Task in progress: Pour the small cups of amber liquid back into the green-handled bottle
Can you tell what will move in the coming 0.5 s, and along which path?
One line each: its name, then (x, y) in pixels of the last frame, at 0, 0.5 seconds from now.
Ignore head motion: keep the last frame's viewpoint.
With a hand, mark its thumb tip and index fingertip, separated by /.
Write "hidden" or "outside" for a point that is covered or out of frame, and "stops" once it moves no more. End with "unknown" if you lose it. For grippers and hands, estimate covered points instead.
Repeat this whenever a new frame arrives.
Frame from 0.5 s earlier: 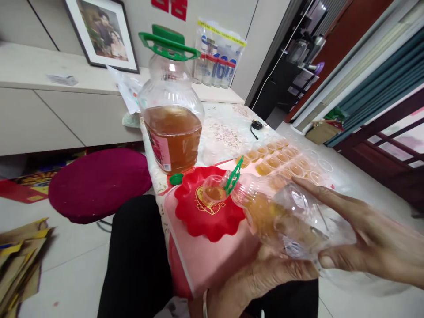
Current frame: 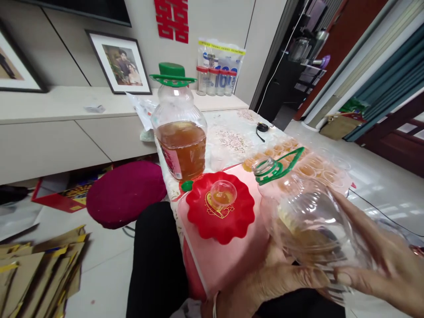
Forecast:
open clear plastic bottle with green handle: (308, 221) (355, 243)
right hand: (329, 252)/(335, 193) (371, 291)/(377, 224)

